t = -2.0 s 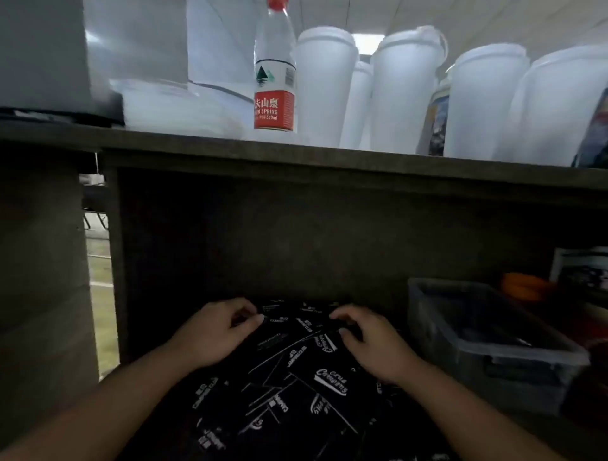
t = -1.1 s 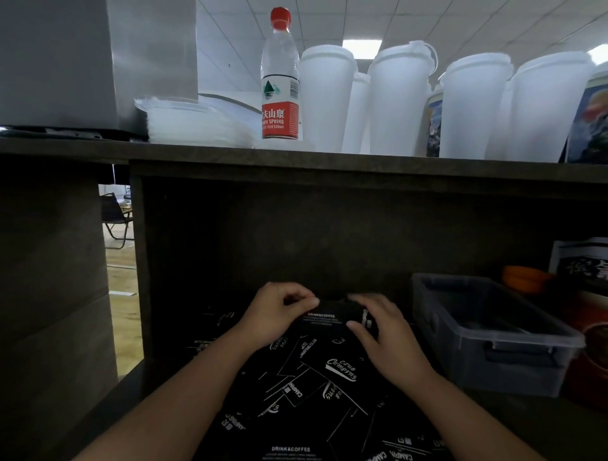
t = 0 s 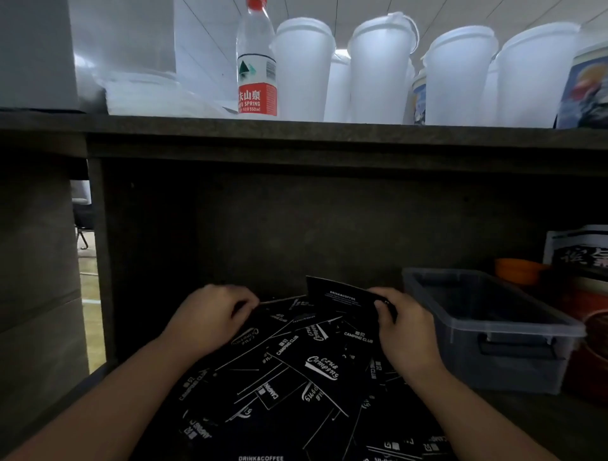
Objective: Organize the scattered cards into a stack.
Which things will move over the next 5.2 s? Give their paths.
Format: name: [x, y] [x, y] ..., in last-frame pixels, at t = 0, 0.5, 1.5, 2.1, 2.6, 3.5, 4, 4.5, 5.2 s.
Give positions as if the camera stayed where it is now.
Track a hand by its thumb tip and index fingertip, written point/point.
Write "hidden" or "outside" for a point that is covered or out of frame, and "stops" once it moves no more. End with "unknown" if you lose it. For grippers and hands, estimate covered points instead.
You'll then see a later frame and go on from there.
stack of black printed cards: [348, 297] [337, 305] [349, 300] [341, 303] [342, 305] [345, 302] [336, 306] [333, 316] [350, 301]
black printed card: hidden hidden [278, 318] [271, 310] [254, 266] hidden hidden hidden hidden
black printed card: [323, 367] [323, 367] [323, 367] [323, 367] [323, 367] [323, 367] [312, 343] [333, 317] hidden
left hand: [253, 303]/[261, 302] [266, 310]/[263, 280] [257, 346]/[276, 321] [252, 319]/[257, 319] [225, 276]/[235, 271] [301, 348]/[298, 280] [277, 315]/[275, 306] [262, 306]/[268, 295] [281, 338]/[265, 309]
right hand: [379, 302]/[365, 291] [351, 310]/[339, 302] [381, 304]/[375, 298] [377, 306]/[368, 300] [377, 306]/[368, 302] [375, 301]/[368, 300] [370, 302]/[360, 305] [359, 307]/[351, 304] [378, 301]/[374, 298]

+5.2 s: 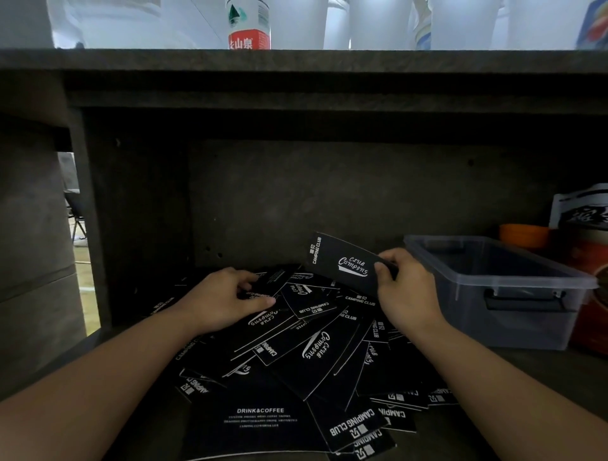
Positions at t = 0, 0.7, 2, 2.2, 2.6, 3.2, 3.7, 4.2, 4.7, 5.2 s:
stack of black printed cards: [350, 263] [344, 274] [347, 272] [349, 268] [325, 268] [331, 278] [327, 269] [322, 278] [321, 284] [352, 258]
black printed card: [271, 283] [264, 285] [288, 245] [275, 241] [309, 298] [315, 322] [306, 284] hidden hidden hidden
left hand: [279, 300]/[262, 276] [271, 292]/[262, 273] [240, 247]/[265, 253] [225, 234]/[254, 247] [268, 270]/[253, 294] [282, 326]/[278, 303] [277, 282]/[263, 272] [273, 279]/[287, 253] [277, 275]/[286, 256] [268, 279]/[268, 268]
right hand: [379, 262]/[375, 260] [374, 268]/[364, 265] [376, 266]/[366, 262] [379, 262]/[370, 258] [349, 261]/[347, 272] [357, 270]/[348, 266] [347, 265]/[338, 277] [343, 276]/[338, 274] [343, 277]/[333, 258] [376, 258]/[370, 253]

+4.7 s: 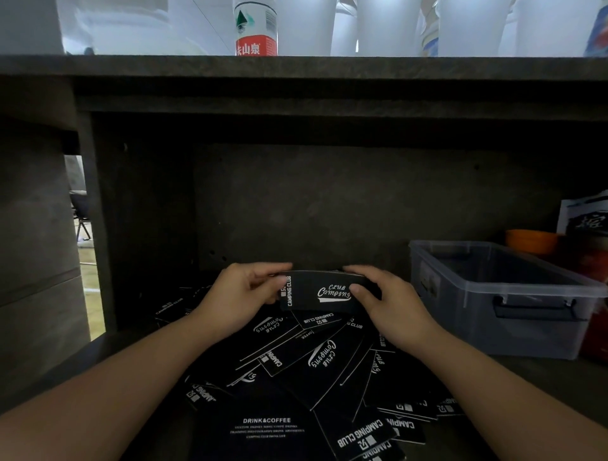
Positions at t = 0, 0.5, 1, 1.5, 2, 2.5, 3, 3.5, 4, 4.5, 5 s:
stack of black printed cards: [328, 291] [359, 265] [357, 270] [355, 276] [354, 280] [355, 278] [355, 275] [328, 288] [335, 285] [335, 285] [354, 266]
black printed card: hidden hidden hidden [300, 277] [279, 254] [225, 231] [283, 229] [323, 291] hidden hidden hidden
black printed card: hidden [309, 299] [309, 299] [300, 277] [263, 273] [255, 308] [262, 337] [262, 337] [286, 342] [255, 278] [289, 272]
left hand: [283, 282]/[293, 263] [274, 285]/[274, 274] [321, 342]/[315, 302] [300, 273]/[302, 272] [222, 220]/[242, 227] [211, 231]/[212, 226] [242, 243]/[248, 235] [289, 281]/[275, 241] [302, 378]/[323, 328] [263, 239]/[261, 209] [257, 263]/[258, 239]
right hand: [350, 285]/[340, 265] [384, 265]/[378, 260] [382, 270]/[377, 266] [378, 276]/[371, 272] [374, 278]/[367, 273] [375, 276]/[368, 271] [376, 272]/[371, 266] [348, 285]/[338, 283] [362, 282]/[351, 280] [360, 281]/[349, 277] [378, 266]/[367, 258]

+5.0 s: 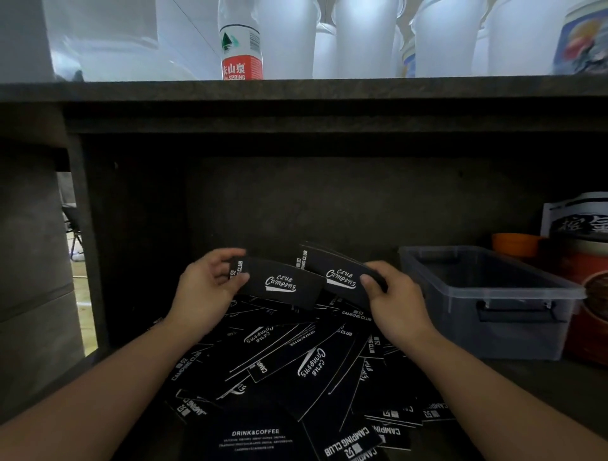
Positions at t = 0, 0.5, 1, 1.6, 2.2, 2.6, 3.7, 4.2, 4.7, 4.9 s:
stack of black printed cards: [342, 275] [311, 300] [313, 304] [333, 287] [349, 279] [352, 277] [361, 273] [353, 273] [349, 287] [343, 294]
black printed card: [279, 282] [304, 303] hidden hidden hidden hidden hidden hidden hidden hidden
black printed card: hidden hidden hidden hidden hidden hidden [260, 290] [243, 268] [283, 291] [287, 293]
left hand: [247, 275]/[248, 251] [271, 297]/[275, 286] [273, 299]/[286, 265] [264, 305]/[255, 275] [278, 309]/[269, 282] [279, 318]/[262, 268] [235, 261]/[233, 278] [232, 265]/[230, 248] [254, 284]/[257, 282] [254, 286]/[258, 273]
right hand: [365, 274]/[354, 267] [336, 277]/[323, 295] [341, 291]/[327, 275] [356, 292]/[351, 279] [372, 285]/[369, 270] [374, 283]/[373, 266] [385, 280]/[383, 264] [376, 280]/[372, 263] [367, 290]/[363, 273] [356, 284]/[348, 277]

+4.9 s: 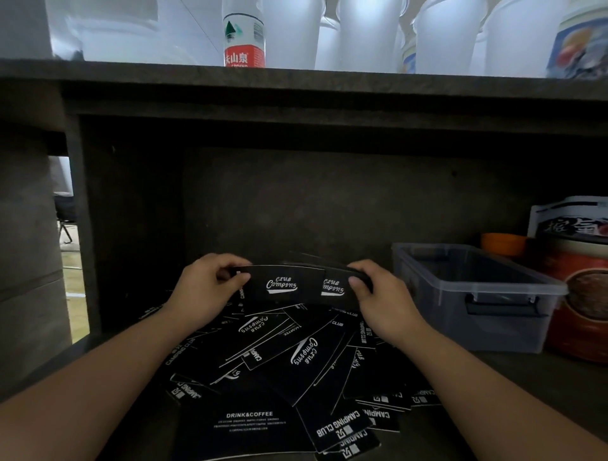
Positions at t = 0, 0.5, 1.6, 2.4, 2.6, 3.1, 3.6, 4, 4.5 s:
stack of black printed cards: [337, 286] [344, 261] [334, 283] [347, 287] [318, 292] [341, 284] stops
black printed card: [278, 296] [278, 296] [258, 262] [292, 279] [316, 295] hidden hidden hidden hidden
black printed card: hidden hidden hidden hidden hidden [276, 307] [251, 256] [234, 259] [249, 254]
left hand: [249, 276]/[254, 263] [278, 312]/[257, 267] [243, 301]/[241, 280] [246, 270]/[239, 252] [272, 296]/[267, 269] [291, 329]/[290, 288] [239, 258]/[233, 235] [236, 243]/[232, 225] [234, 284]/[235, 269]
right hand: [350, 277]/[342, 270] [366, 269]/[362, 254] [356, 289]/[347, 274] [355, 275]/[347, 273] [335, 283]/[336, 279] [356, 286]/[362, 281] [355, 283]/[361, 281] [353, 287]/[360, 279] [361, 286]/[357, 280]

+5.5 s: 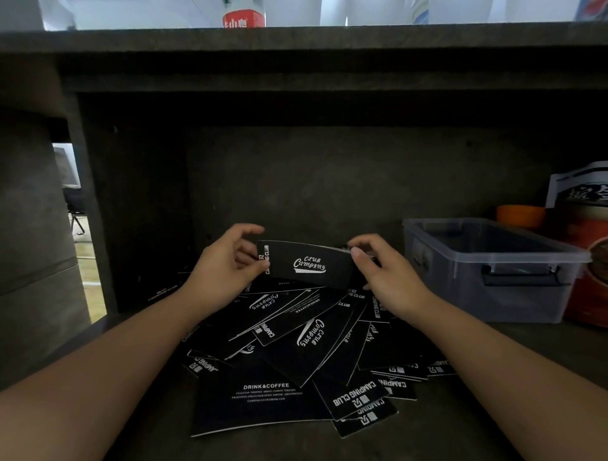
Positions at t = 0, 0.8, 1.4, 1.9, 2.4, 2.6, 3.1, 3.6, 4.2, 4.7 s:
stack of black printed cards: [333, 263] [336, 262] [341, 259] [334, 252] [318, 268] [327, 261] [342, 252] [340, 258] [341, 258] [341, 266]
black printed card: hidden [287, 282] [289, 268] [303, 264] [318, 269] hidden hidden hidden hidden hidden
black printed card: hidden hidden hidden hidden hidden hidden [246, 275] [251, 244] [257, 229] [292, 255]
left hand: [270, 264]/[265, 229] [274, 293]/[266, 250] [253, 249]/[251, 260] [262, 260]/[256, 265] [276, 268]/[266, 279] [268, 260]/[259, 268] [258, 284]/[243, 261] [244, 247]/[245, 241] [243, 237]/[243, 237] [269, 260]/[267, 273]
right hand: [351, 248]/[344, 244] [357, 263]/[356, 256] [361, 257]/[356, 253] [357, 255]/[351, 254] [342, 262]/[338, 258] [354, 255]/[345, 255] [371, 250]/[362, 248] [367, 254]/[360, 252] [367, 252]/[359, 251] [353, 255]/[341, 255]

